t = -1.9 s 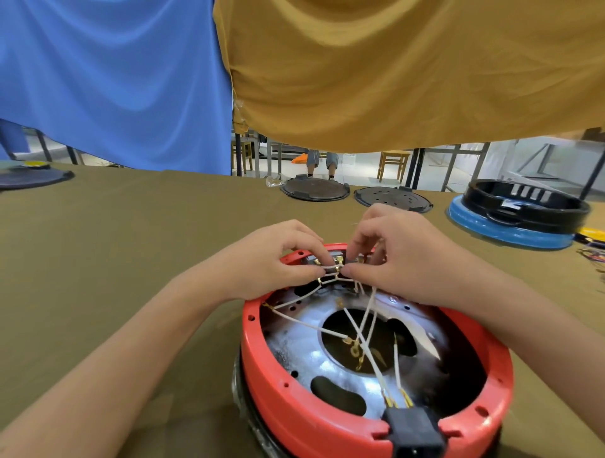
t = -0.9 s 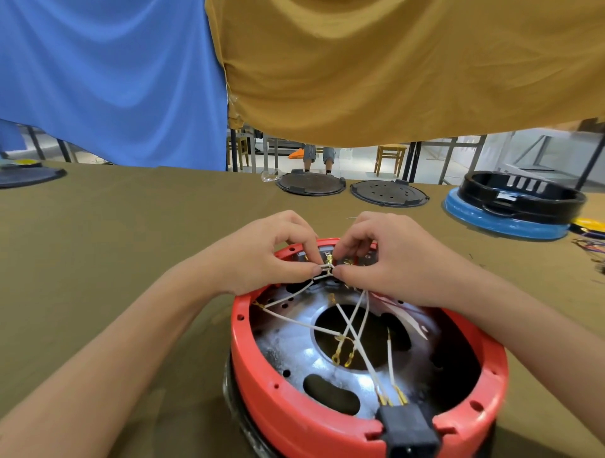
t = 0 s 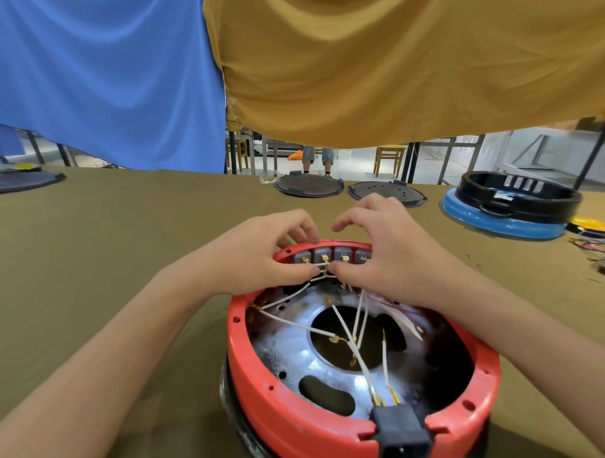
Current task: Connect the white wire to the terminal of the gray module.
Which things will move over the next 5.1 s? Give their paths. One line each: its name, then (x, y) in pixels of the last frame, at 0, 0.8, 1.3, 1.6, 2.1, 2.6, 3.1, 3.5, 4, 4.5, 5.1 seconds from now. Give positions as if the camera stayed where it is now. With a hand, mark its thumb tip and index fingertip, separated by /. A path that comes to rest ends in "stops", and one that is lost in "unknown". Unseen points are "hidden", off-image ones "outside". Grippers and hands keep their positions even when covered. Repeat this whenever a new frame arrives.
left hand: (323, 268)/(323, 248) (332, 263)/(335, 237) (337, 268)/(342, 266) (338, 270)/(342, 270) (338, 271)/(342, 273) (339, 268)/(342, 272) (339, 266)/(338, 269) (343, 264)/(340, 241) (344, 261)/(341, 235) (341, 258)/(340, 241) (338, 262)/(348, 249)
right hand: (327, 262)/(326, 228) (328, 263)/(324, 233) (345, 266)/(345, 264) (346, 268)/(348, 272) (346, 267)/(347, 272) (346, 265)/(347, 271) (343, 260)/(347, 264) (338, 258)/(340, 242) (337, 255)/(340, 239) (338, 253)/(337, 242) (359, 268)/(365, 260)

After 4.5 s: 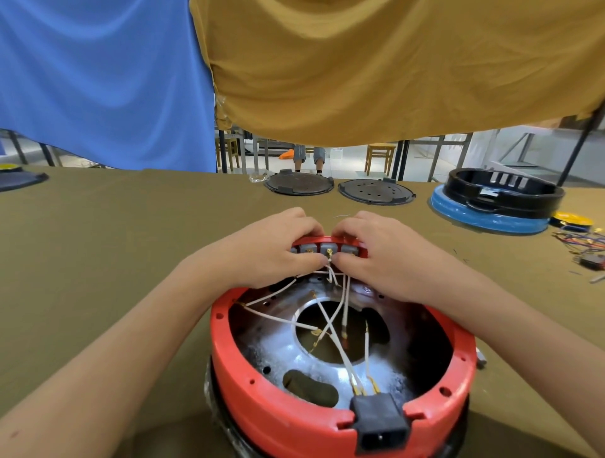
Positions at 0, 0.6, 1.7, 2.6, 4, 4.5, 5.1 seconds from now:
left hand: (329, 255)/(328, 238) (326, 259)/(336, 245) (331, 269)/(336, 268) (330, 270)/(334, 268) (339, 258)/(335, 237) stops
right hand: (326, 250)/(325, 239) (346, 264)/(352, 257) (340, 259)/(345, 261) (336, 254)/(339, 257) (338, 252)/(330, 233) (339, 250)/(334, 235) (337, 250)/(330, 241)

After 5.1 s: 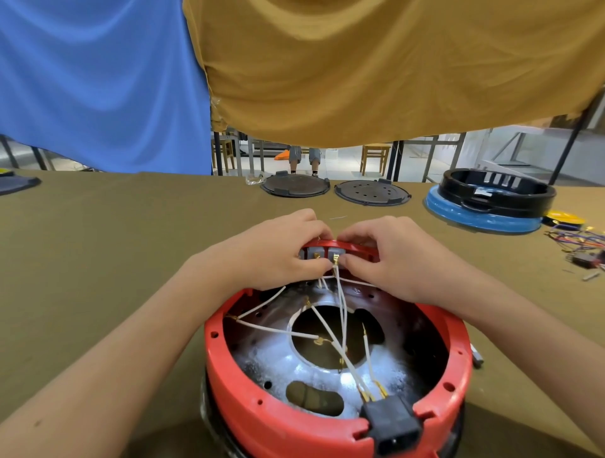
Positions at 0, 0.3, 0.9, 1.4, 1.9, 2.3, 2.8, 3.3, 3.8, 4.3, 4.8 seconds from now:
round red appliance housing with wiring and black base: (337, 350) (337, 351) (337, 350) (336, 352) (333, 350) (338, 351) (341, 351) (312, 311) (322, 302) (320, 287) (320, 277)
left hand: (335, 260)/(335, 242) (335, 257)/(337, 240) (334, 257)/(338, 235) (320, 260)/(323, 243) (317, 258)/(324, 238) (292, 250)/(297, 243) (297, 247)/(300, 244) (253, 232)/(262, 226) (257, 237)/(258, 231) (257, 231)/(260, 230) (263, 226)/(264, 216)
right hand: (335, 253)/(328, 244) (338, 251)/(332, 254) (337, 249)/(327, 247) (324, 256)/(327, 249) (322, 253)/(330, 247) (339, 252)/(333, 242) (344, 253)/(334, 237) (358, 238)/(354, 220) (347, 278)/(336, 232) (360, 240)/(361, 218) (351, 237)/(347, 222)

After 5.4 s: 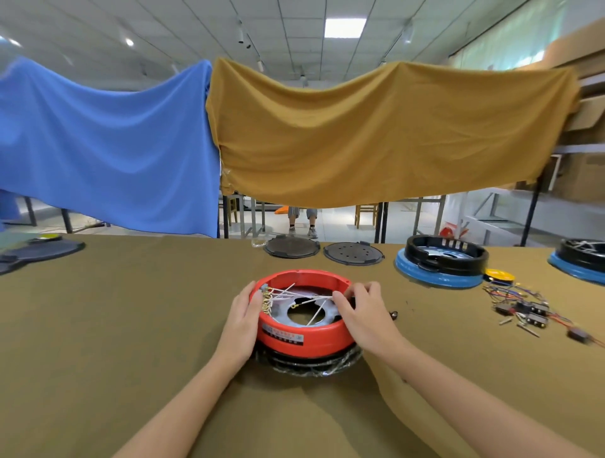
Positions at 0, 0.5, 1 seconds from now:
right hand: (334, 292)/(340, 300) (338, 306)/(347, 286) (336, 304)/(343, 284)

